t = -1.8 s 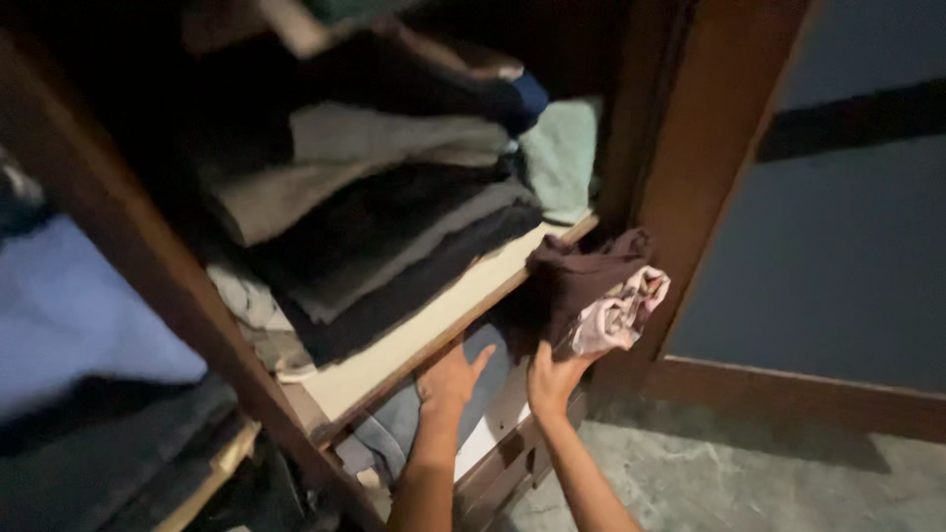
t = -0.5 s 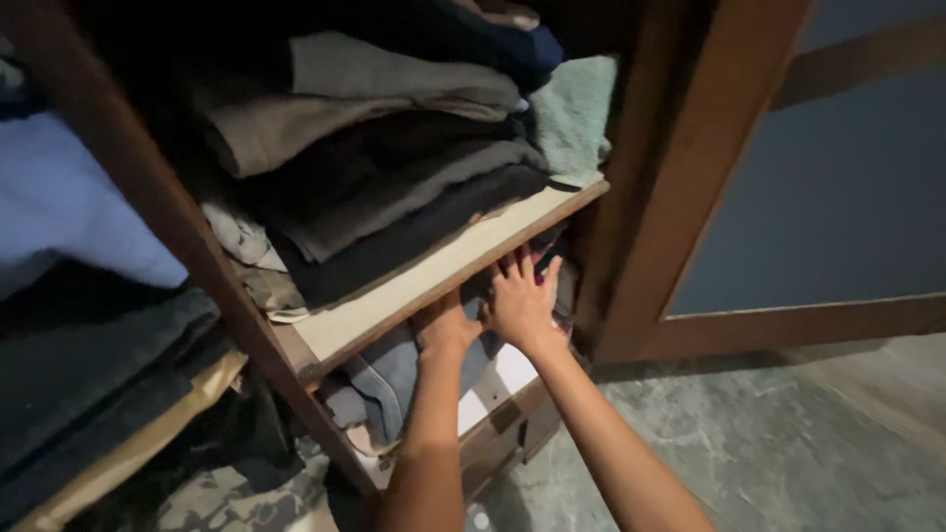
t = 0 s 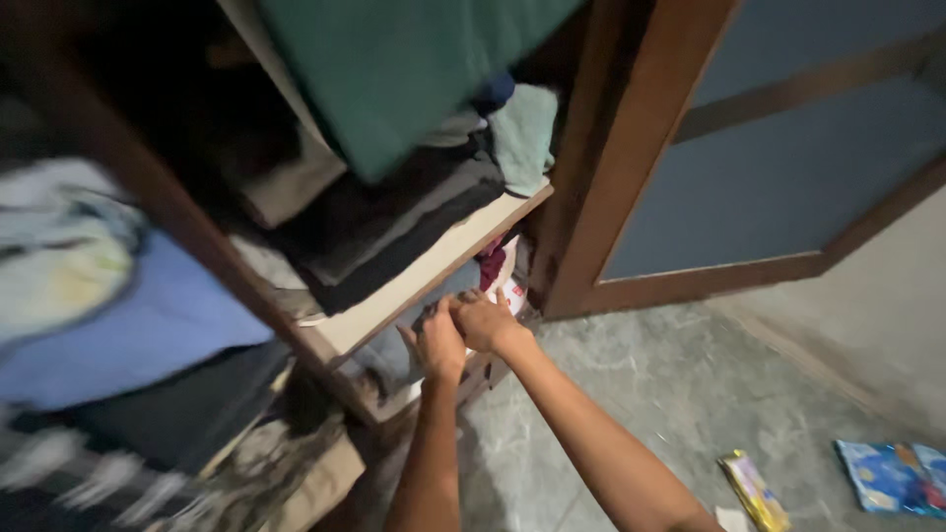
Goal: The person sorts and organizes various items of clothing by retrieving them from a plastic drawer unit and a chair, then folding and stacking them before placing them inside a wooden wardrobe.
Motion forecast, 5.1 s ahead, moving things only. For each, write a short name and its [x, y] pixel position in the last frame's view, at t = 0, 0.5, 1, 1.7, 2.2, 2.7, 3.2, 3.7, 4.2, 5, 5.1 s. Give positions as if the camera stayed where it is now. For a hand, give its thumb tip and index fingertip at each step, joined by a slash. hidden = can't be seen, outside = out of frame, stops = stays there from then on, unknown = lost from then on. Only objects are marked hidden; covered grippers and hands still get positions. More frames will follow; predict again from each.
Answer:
left hand: [450, 316]/[448, 297] [470, 518]/[462, 443] outside unknown
right hand: [460, 333]/[449, 300] outside/[476, 474] unknown

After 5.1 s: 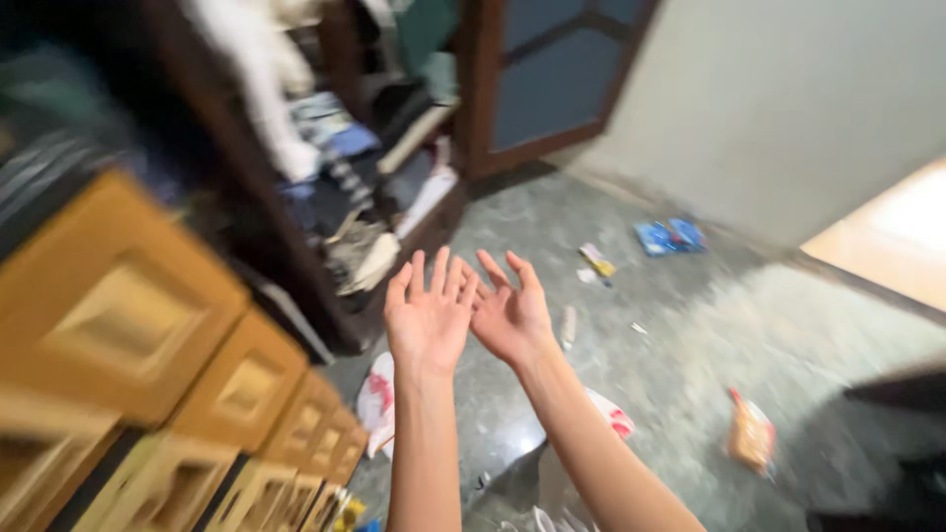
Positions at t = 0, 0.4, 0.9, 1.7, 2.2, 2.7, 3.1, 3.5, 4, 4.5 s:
left hand: [406, 269]/[419, 248] [638, 189]/[651, 178] [938, 89]/outside outside outside outside outside outside outside outside
right hand: [511, 256]/[478, 253] [724, 206]/[687, 191] outside outside outside outside outside outside outside outside

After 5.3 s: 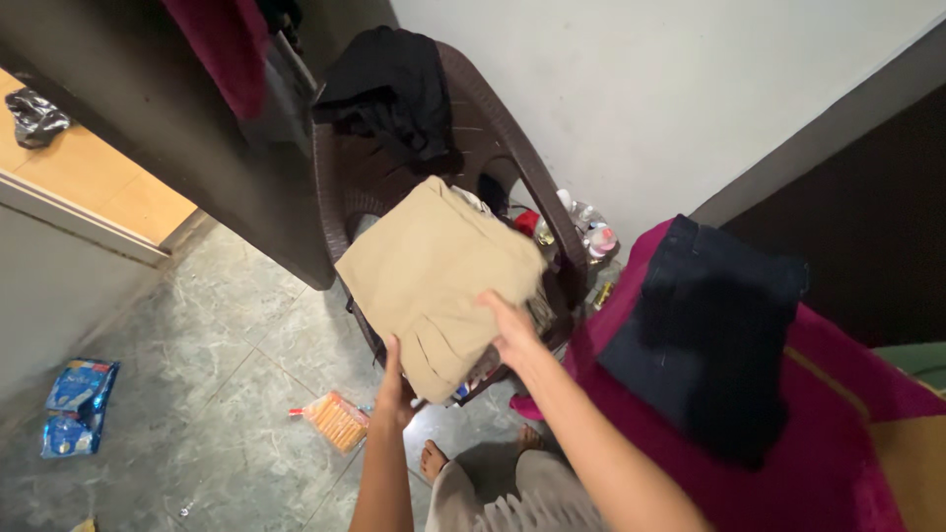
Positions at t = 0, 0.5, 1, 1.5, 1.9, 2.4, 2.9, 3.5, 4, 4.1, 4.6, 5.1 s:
folded navy jeans: [709, 337] [709, 337] [709, 337] [883, 474] [883, 477] outside outside outside outside outside hidden hidden
folded khaki trousers: [439, 284] [645, 155] [729, 316] [732, 316] [751, 315] [843, 244] [309, 277] outside outside outside outside outside
left hand: [395, 342]/[420, 357] [540, 186]/[549, 159] [656, 347]/[607, 321] [666, 348]/[605, 326] [684, 332]/[635, 341] [612, 277]/[638, 321] [22, 502]/[124, 371] outside outside outside outside outside
right hand: [480, 296]/[478, 292] [723, 230]/[708, 204] [732, 397]/[713, 404] [744, 391]/[711, 394] [768, 385]/[718, 365] [826, 268]/[808, 243] [323, 375]/[299, 351] outside outside outside outside outside

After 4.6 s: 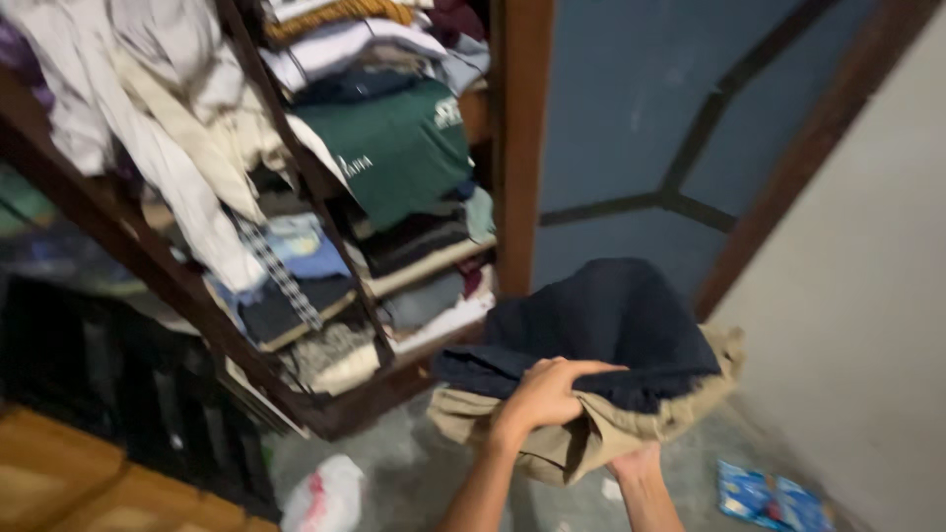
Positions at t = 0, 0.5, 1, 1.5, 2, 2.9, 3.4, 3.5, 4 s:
folded navy jeans: [599, 328] [530, 237] [504, 217] [509, 223] [438, 149] hidden hidden hidden hidden
folded khaki trousers: [606, 426] [525, 311] [503, 265] [493, 273] [453, 207] [433, 211] [425, 208] [423, 207] [393, 197]
left hand: [579, 398]/[621, 367] [490, 271]/[515, 258] [449, 249]/[469, 239] [434, 260]/[447, 247] [392, 186]/[391, 170] [374, 209]/[367, 198] [372, 191]/[365, 186] [370, 190]/[364, 182] [366, 198]/[368, 187]
right hand: [652, 387]/[612, 370] [567, 301]/[538, 290] [516, 261]/[502, 255] [458, 281]/[466, 267] [426, 200]/[464, 192] [381, 175]/[384, 155] [390, 217]/[394, 192] [410, 255]/[399, 209] [399, 170]/[394, 158]

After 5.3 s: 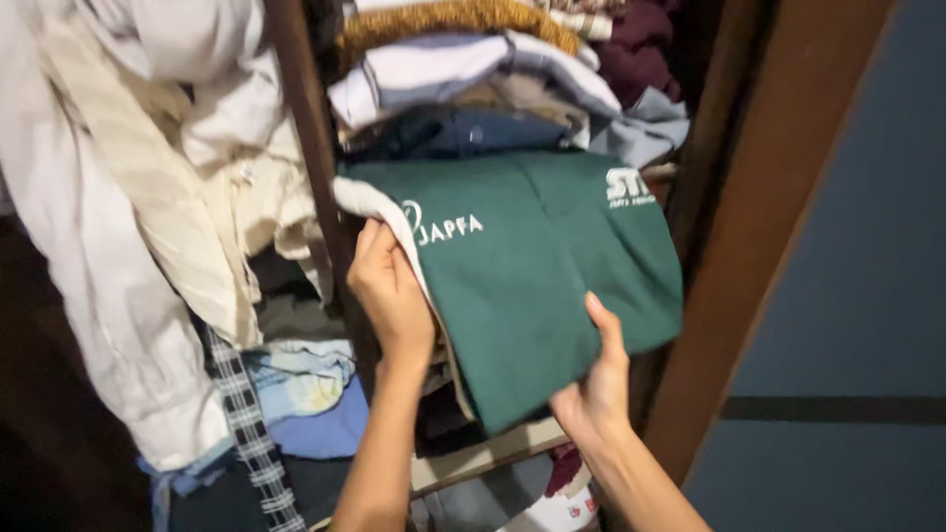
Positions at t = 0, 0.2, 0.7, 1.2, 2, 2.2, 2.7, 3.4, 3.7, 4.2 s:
green polo shirt folded with white garment: [525, 281] [529, 254] [557, 234] [667, 263] [724, 317] [655, 184] [858, 19] outside [519, 7] [497, 52]
left hand: [407, 241]/[409, 225] [376, 172]/[390, 178] [471, 170]/[501, 117] [431, 210]/[407, 178] [642, 233]/[657, 240] outside/[752, 55] outside [453, 52]/[453, 67] outside/[372, 2] outside
right hand: [598, 303]/[555, 291] [627, 291]/[586, 290] [643, 237]/[615, 251] [901, 113]/[814, 152] [942, 282]/[844, 292] outside [568, 172]/[640, 94] outside outside outside

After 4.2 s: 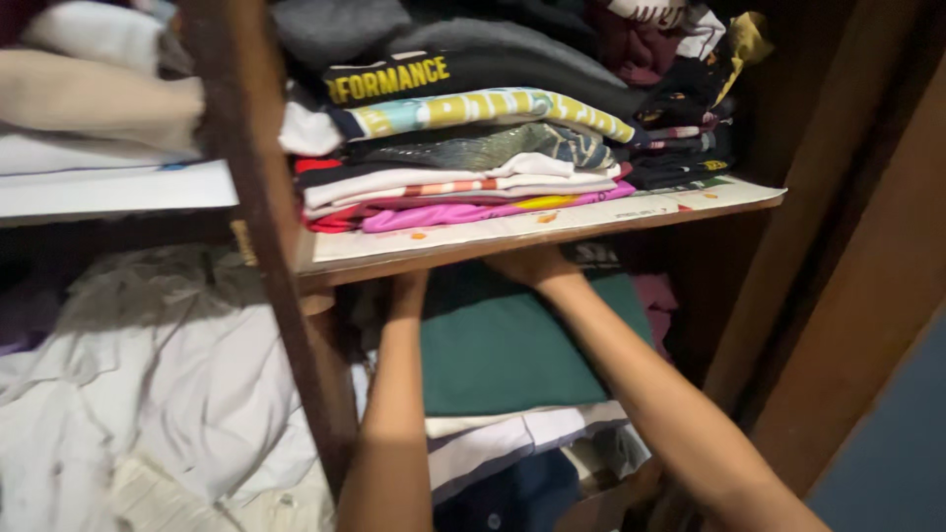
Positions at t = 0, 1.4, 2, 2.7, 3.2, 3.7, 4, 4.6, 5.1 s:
green polo shirt folded with white garment: [517, 337] [501, 318] [499, 319] [502, 334] [512, 334] [514, 331] [510, 332] [493, 329] [498, 339]
left hand: [441, 238]/[406, 229] [414, 223]/[382, 215] [407, 217]/[376, 207] [442, 301]/[387, 286] [418, 313]/[384, 322] [523, 289]/[490, 255] [545, 288]/[498, 241] [486, 220]/[465, 196] [526, 259]/[467, 222]
right hand: [472, 242]/[468, 212] [513, 233]/[513, 208] [512, 232]/[510, 211] [537, 295]/[539, 258] [592, 298]/[600, 266] [610, 377]/[618, 283] [601, 301]/[611, 244] [612, 310]/[616, 260] [578, 337]/[573, 294]

